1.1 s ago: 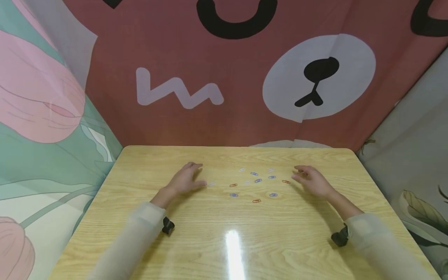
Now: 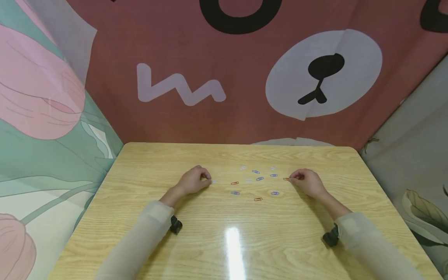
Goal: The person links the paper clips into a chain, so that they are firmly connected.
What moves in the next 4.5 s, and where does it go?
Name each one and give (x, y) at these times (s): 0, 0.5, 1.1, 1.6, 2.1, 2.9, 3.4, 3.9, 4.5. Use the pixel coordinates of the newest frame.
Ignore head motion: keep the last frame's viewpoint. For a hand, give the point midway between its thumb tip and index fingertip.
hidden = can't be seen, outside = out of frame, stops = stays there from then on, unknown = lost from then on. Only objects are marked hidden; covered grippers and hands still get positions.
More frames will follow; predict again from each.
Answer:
white paper clip: (214, 182) (215, 182) (213, 178) (211, 165) (219, 161) (236, 153) (242, 152) stops
red paper clip: (287, 179) (287, 179) (288, 178) (286, 175) (281, 165) (264, 154) (249, 151) stops
left hand: (213, 182) (214, 184) (212, 177) (210, 166) (218, 161) (235, 154) (241, 152) stops
right hand: (293, 180) (292, 180) (294, 181) (292, 175) (286, 166) (269, 155) (253, 151) stops

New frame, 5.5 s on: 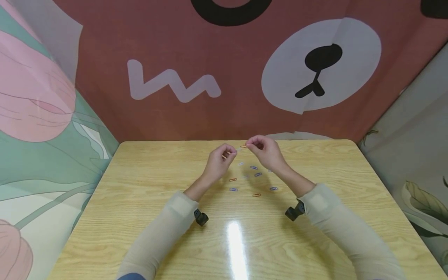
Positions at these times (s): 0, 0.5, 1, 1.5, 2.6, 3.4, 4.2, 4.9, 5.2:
red paper clip: (244, 146) (242, 147) (241, 148) (237, 148) (233, 148) (235, 148) (235, 149) (239, 149) (241, 150)
white paper clip: (271, 163) (271, 163) (271, 163) (271, 163) (271, 163) (271, 163) (271, 153) (257, 149) (249, 150)
right hand: (248, 145) (247, 147) (246, 147) (264, 147) (276, 162) (276, 164) (276, 153) (262, 151) (254, 150)

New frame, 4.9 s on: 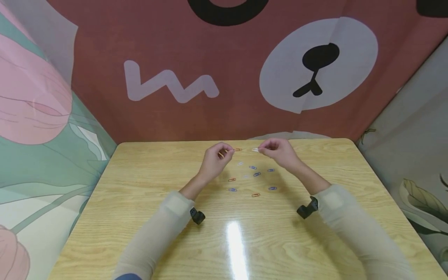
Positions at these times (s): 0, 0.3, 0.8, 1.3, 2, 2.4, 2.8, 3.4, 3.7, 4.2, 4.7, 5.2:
white paper clip: (255, 149) (247, 150) (243, 150) (245, 148) (244, 146) (242, 146) (240, 147) (238, 148) (238, 149) (236, 148) stops
right hand: (261, 150) (252, 150) (248, 150) (250, 149) (248, 145) (247, 146) (246, 147) (243, 148) (248, 148) (268, 155) (280, 164) (278, 170)

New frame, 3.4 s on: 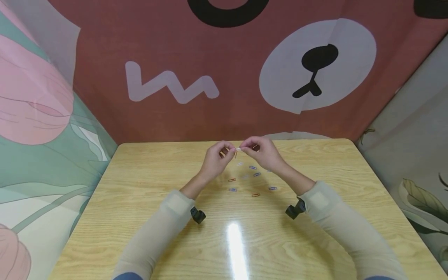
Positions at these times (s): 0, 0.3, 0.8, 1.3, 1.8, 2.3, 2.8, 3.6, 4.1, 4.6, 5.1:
blue paper clip: (271, 170) (271, 170) (271, 170) (271, 170) (271, 170) (270, 170) (270, 171) (272, 164) (272, 156) (263, 150) (250, 148)
right hand: (243, 148) (248, 148) (268, 155) (280, 164) (277, 170) (275, 170) (275, 171) (277, 163) (277, 156) (267, 151) (254, 148)

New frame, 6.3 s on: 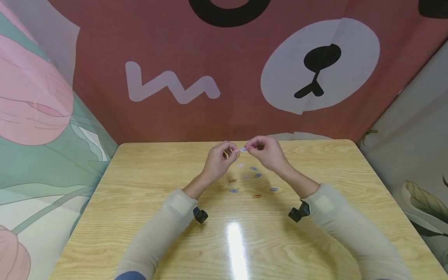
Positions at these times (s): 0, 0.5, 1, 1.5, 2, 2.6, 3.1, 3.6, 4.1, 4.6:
right hand: (248, 149) (251, 146) (251, 145) (248, 147) (245, 149) (255, 155) (270, 170) (277, 182) (279, 188) (277, 190)

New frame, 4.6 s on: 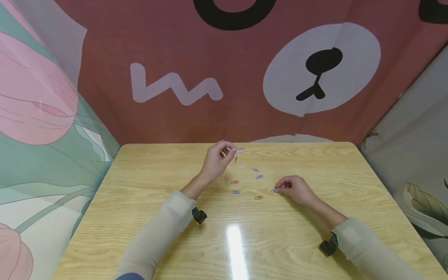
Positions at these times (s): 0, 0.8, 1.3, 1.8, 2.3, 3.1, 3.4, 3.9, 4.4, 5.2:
blue paper clip: (274, 190) (274, 187) (275, 179) (276, 162) (264, 153) (246, 149) stops
right hand: (278, 191) (280, 189) (278, 179) (279, 163) (268, 154) (250, 148) (250, 148) (253, 147) (252, 146) (249, 148)

